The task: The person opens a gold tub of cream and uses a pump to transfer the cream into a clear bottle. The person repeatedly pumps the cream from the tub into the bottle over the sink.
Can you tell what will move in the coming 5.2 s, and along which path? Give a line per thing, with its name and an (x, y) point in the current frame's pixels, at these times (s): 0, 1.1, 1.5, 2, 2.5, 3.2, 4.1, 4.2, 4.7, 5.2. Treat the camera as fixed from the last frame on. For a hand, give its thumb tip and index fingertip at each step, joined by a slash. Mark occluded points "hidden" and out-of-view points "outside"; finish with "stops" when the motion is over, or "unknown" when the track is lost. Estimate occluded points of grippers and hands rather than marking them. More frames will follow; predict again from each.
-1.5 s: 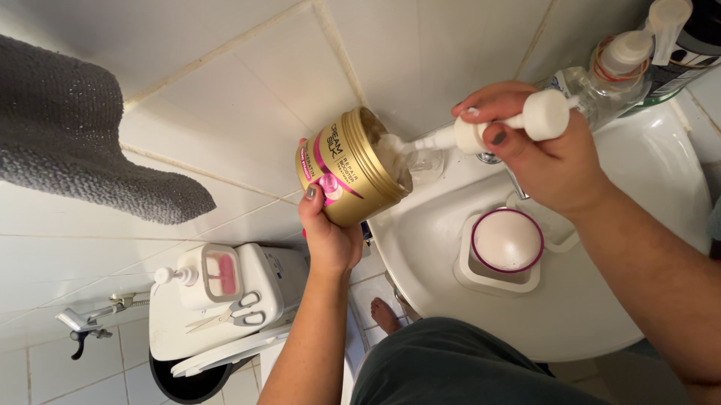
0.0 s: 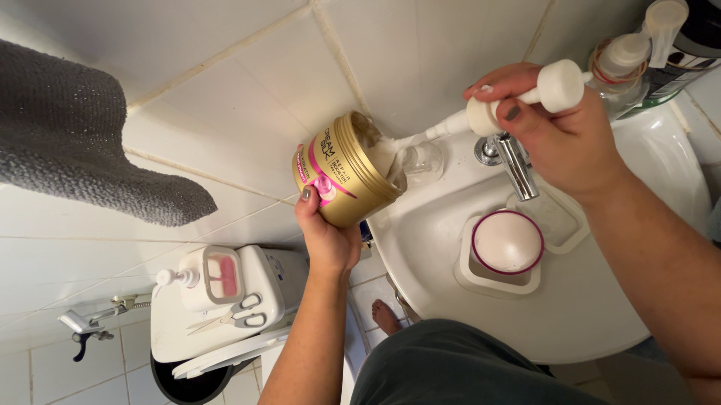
gold tub of cream: (349, 169) (338, 169) (334, 172) (325, 177) (327, 181) (333, 191) (330, 191) (333, 191) (350, 186) (355, 185)
white dispenser pump with tube: (490, 114) (482, 123) (489, 111) (483, 107) (484, 107) (493, 89) (496, 87) stops
left hand: (305, 189)/(327, 161) (285, 189)/(317, 157) (278, 191)/(313, 154) (263, 195)/(306, 154) (268, 203)/(308, 163) (275, 211)/(314, 172) (273, 212)/(311, 174) (277, 210)/(313, 174) (300, 190)/(336, 167) (304, 180)/(348, 166)
right hand: (506, 109)/(492, 107) (485, 121)/(471, 114) (499, 106)/(490, 105) (497, 95)/(484, 95) (503, 96)/(491, 86) (523, 63)/(507, 61) (528, 60)/(514, 55) (530, 69)/(516, 64) (532, 66)/(518, 64) (536, 62)/(521, 62)

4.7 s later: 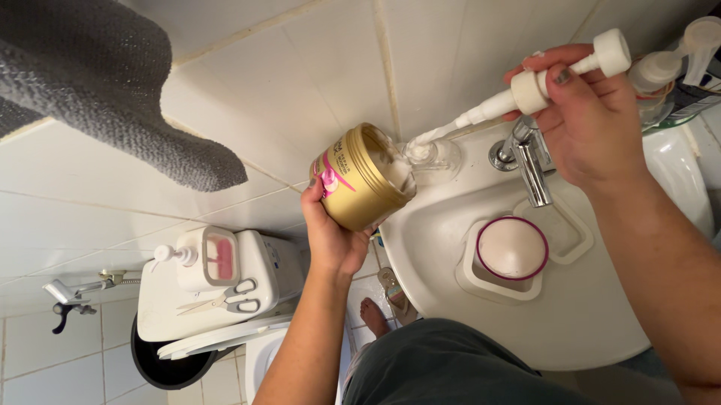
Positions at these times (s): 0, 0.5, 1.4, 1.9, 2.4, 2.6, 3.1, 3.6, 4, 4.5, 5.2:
gold tub of cream: (363, 178) (368, 177) (353, 164) (363, 166) (365, 153) (367, 155) (378, 159) (366, 158) (361, 155) (366, 160) (367, 160)
white dispenser pump with tube: (523, 94) (526, 92) (526, 94) (526, 81) (524, 115) (499, 152) (513, 121) (494, 118) (481, 157) (502, 138) (508, 127)
left hand: (314, 177)/(350, 158) (319, 167)/(362, 158) (288, 165)/(340, 142) (302, 164)/(351, 146) (314, 166)/(345, 139) (315, 167)/(345, 141) (325, 162)/(361, 142) (310, 165)/(348, 139) (306, 162)/(344, 138) (316, 164)/(351, 145) (318, 165)/(349, 145)
right hand: (561, 70)/(547, 68) (565, 66)/(549, 66) (560, 72)/(544, 71) (571, 54)/(552, 57) (560, 118)/(550, 116) (516, 156)/(503, 149) (544, 116)/(533, 103) (523, 99)/(509, 90) (498, 164)/(483, 153) (521, 142)/(508, 131) (524, 127)/(512, 117)

